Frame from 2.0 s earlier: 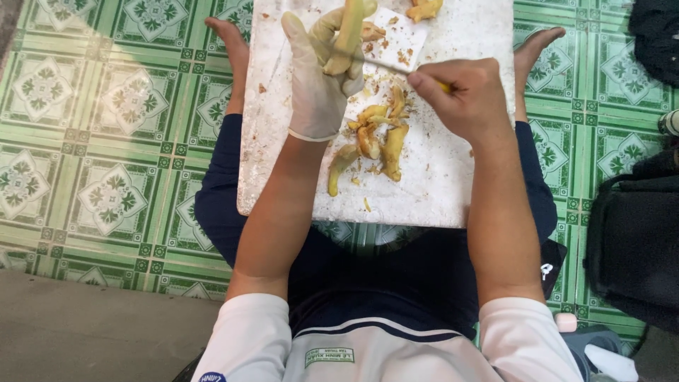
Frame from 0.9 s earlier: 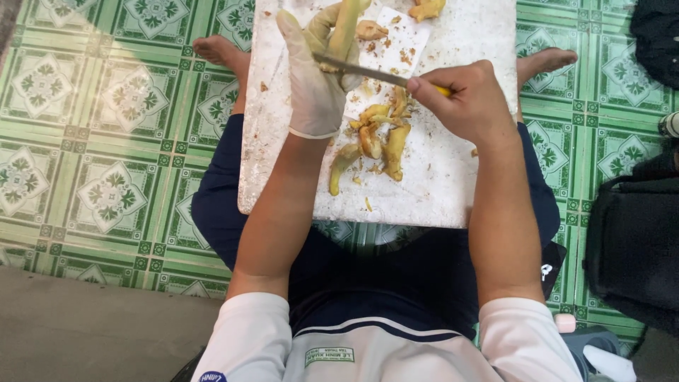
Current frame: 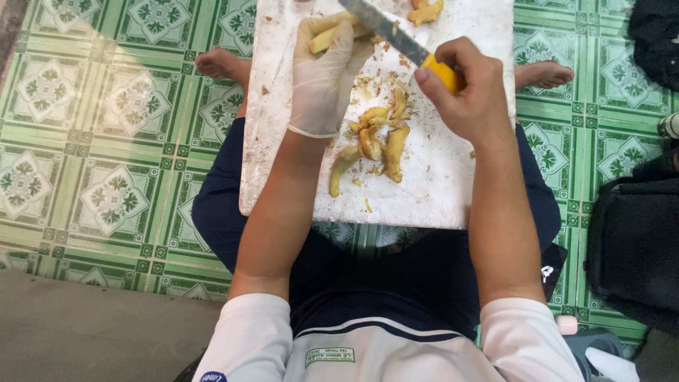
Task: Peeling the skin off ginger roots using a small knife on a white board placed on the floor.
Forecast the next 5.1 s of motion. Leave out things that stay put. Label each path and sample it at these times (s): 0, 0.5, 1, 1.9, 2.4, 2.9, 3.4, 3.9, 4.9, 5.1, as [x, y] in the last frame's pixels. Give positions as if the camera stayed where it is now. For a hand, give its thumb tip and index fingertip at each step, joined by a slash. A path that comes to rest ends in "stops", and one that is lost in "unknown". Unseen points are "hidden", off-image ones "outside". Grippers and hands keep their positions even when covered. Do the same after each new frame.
small knife with yellow handle: [408, 48] [408, 46] [404, 52] [399, 58] [398, 57] [400, 58] [400, 58] [393, 60] [354, 72] [371, 61]
long partly peeled ginger root: [337, 34] [355, 30] [366, 46] [364, 37] [365, 37] [366, 33] [364, 35] [358, 38] [345, 49] [361, 47]
left hand: [342, 36]/[338, 25] [356, 41]/[358, 21] [371, 52]/[366, 24] [373, 52]/[373, 30] [373, 57]/[373, 29] [369, 57]/[376, 51] [371, 51]/[380, 56] [365, 47]/[373, 39] [335, 44]/[348, 35] [360, 44]/[375, 40]
right hand: [418, 70]/[434, 65] [423, 67]/[435, 54] [417, 70]/[431, 55] [416, 76]/[428, 58] [415, 79]/[428, 60] [412, 77]/[430, 60] [411, 75]/[432, 60] [403, 75]/[423, 61] [363, 96]/[375, 84] [381, 74]/[391, 66]

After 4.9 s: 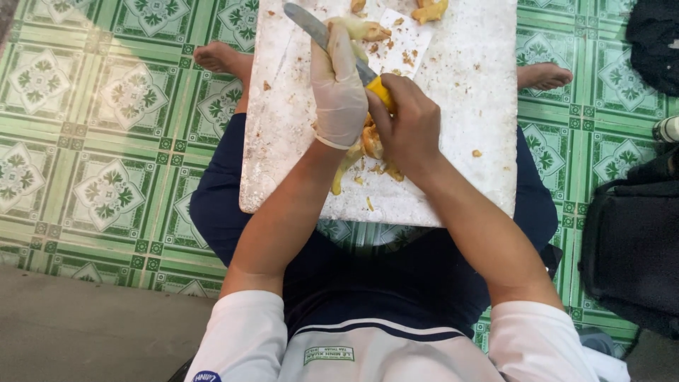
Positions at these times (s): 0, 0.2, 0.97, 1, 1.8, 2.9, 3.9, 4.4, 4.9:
small knife with yellow handle: [359, 68] [376, 58] [406, 37] [411, 37] [481, 20] [398, 53] [398, 57] [438, 29] [399, 58]
long partly peeled ginger root: [350, 45] [366, 43] [385, 53] [386, 53] [382, 57] [373, 44] [377, 47] [376, 48] [385, 44]
left hand: [340, 39]/[353, 30] [365, 40]/[380, 36] [387, 49]/[398, 49] [389, 50]/[399, 55] [391, 58]/[404, 36] [382, 75]/[388, 25] [392, 55]/[401, 25] [402, 68]/[383, 6] [400, 74]/[390, 12]
right hand: [367, 93]/[379, 81] [385, 71]/[395, 63] [406, 58]/[419, 45] [411, 55]/[422, 43] [472, 35]/[470, 28] [410, 73]/[424, 59] [408, 76]/[426, 58] [439, 42]/[443, 37] [413, 78]/[427, 58]

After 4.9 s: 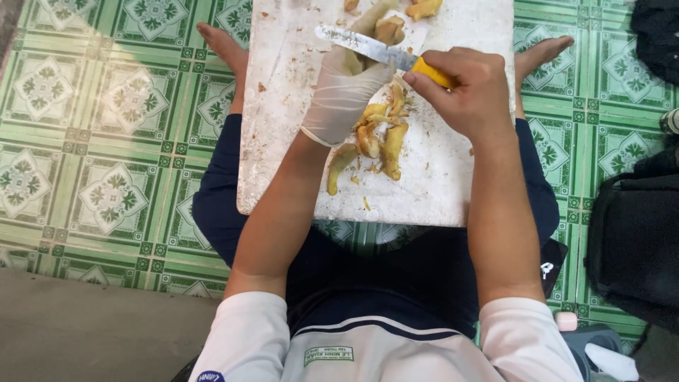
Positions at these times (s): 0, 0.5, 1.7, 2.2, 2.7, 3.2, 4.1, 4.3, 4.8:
small knife with yellow handle: [394, 56] [396, 48] [394, 47] [430, 28] [396, 56] [392, 53] [387, 59] [389, 57] [406, 48]
long partly peeled ginger root: [379, 42] [376, 40] [365, 38] [371, 37] [363, 35] [361, 37] [353, 52] [351, 51] [346, 41]
left hand: [395, 72]/[383, 10] [386, 62]/[386, 20] [380, 49]/[374, 16] [378, 40]/[388, 23] [376, 41]/[372, 12] [377, 56]/[375, 28] [386, 68]/[371, 32] [385, 66]/[373, 34] [372, 54]/[357, 11]
right hand: [408, 76]/[422, 56] [408, 70]/[425, 51] [408, 66]/[420, 51] [434, 42]/[442, 37] [409, 76]/[422, 59] [405, 73]/[415, 61] [406, 75]/[413, 67] [405, 74]/[414, 65] [418, 63]/[418, 64]

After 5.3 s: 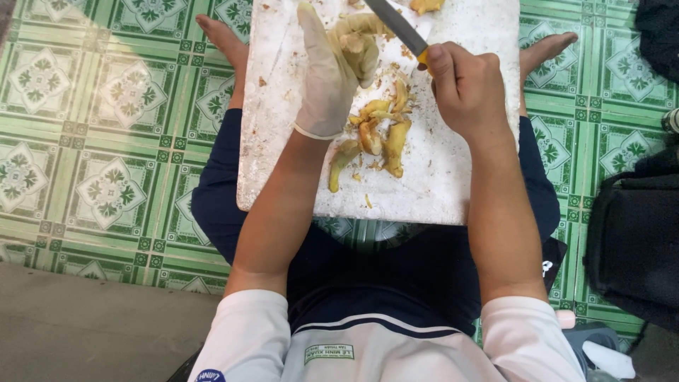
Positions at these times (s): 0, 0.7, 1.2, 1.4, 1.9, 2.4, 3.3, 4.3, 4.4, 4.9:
small knife with yellow handle: [411, 38] [410, 37] [399, 46] [405, 39] [402, 47] [417, 38] [402, 43] [398, 46] stops
long partly peeled ginger root: [353, 44] [356, 44] [320, 28] [309, 26] [319, 27] [316, 26] [360, 27] [384, 29] stops
left hand: [302, 19]/[381, 33] [325, 21]/[375, 12] [280, 19]/outside [272, 18]/outside [281, 16]/outside [281, 13]/outside [384, 54]/[374, 21] [394, 63]/[386, 6] [391, 62]/[386, 12] [393, 56]/[391, 12]
right hand: [434, 46]/[426, 72] [428, 47]/[427, 57] [417, 60]/[431, 55] [418, 46]/[431, 46] [419, 61]/[438, 50] [422, 42]/[437, 45] [414, 63]/[430, 42] [409, 66]/[430, 48] stops

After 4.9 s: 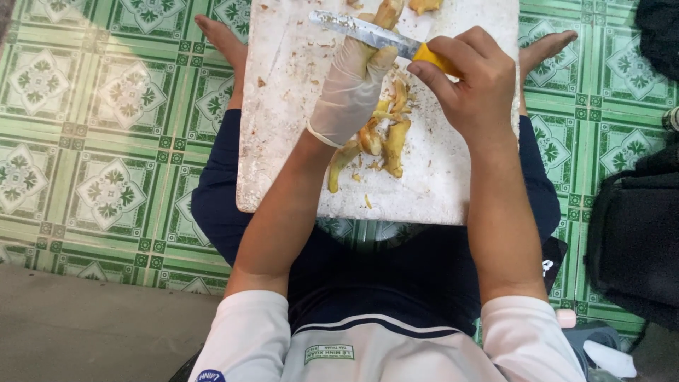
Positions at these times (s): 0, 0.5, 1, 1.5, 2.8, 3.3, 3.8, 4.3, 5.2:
small knife with yellow handle: [395, 42] [395, 40] [394, 39] [421, 26] [408, 36] [436, 22] [410, 37] [403, 40] [405, 43]
left hand: [393, 56]/[391, 11] [382, 48]/[390, 15] [381, 48]/[387, 40] [394, 50]/[402, 41] [386, 49]/[393, 12] [384, 41]/[391, 4] [396, 58]/[405, 35] [387, 51]/[399, 34] [395, 55]/[393, 9]
right hand: [408, 65]/[431, 44] [407, 64]/[430, 42] [407, 63]/[432, 43] [426, 41]/[444, 34] [413, 50]/[434, 40] [441, 39]/[455, 30] [417, 49]/[435, 43] [412, 57]/[432, 46] [414, 54]/[430, 44]

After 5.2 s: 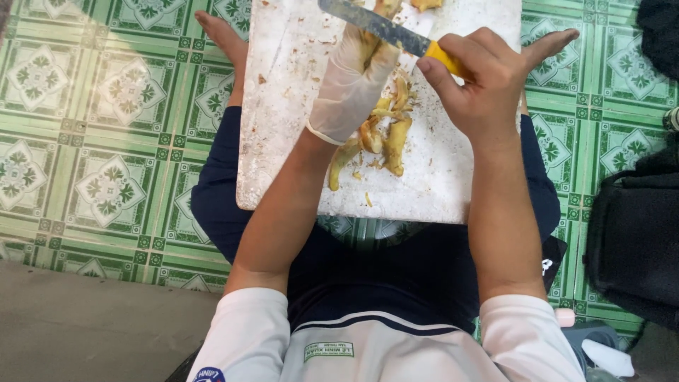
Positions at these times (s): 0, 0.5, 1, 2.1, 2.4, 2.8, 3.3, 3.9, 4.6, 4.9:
small knife with yellow handle: [406, 39] [407, 42] [403, 49] [402, 55] [401, 55] [401, 56] [398, 58] [395, 55] [400, 53] [400, 54]
long partly peeled ginger root: [378, 25] [393, 27] [384, 31] [388, 33] [388, 37] [386, 33] [387, 34] [384, 34] [381, 39] [386, 35]
left hand: [397, 51]/[396, 4] [389, 51]/[399, 39] [388, 63]/[384, 17] [403, 63]/[388, 5] [402, 61]/[396, 9] [406, 67]/[387, 6] [406, 63]/[391, 4] [401, 64]/[387, 8] [394, 63]/[389, 20] [391, 71]/[394, 58]
right hand: [416, 50]/[432, 40] [416, 56]/[435, 45] [410, 58]/[429, 49] [415, 61]/[424, 55] [414, 63]/[426, 59] [415, 65]/[426, 62] [415, 69]/[426, 60] [412, 67]/[425, 56] [407, 61]/[423, 52] [412, 63]/[424, 56]

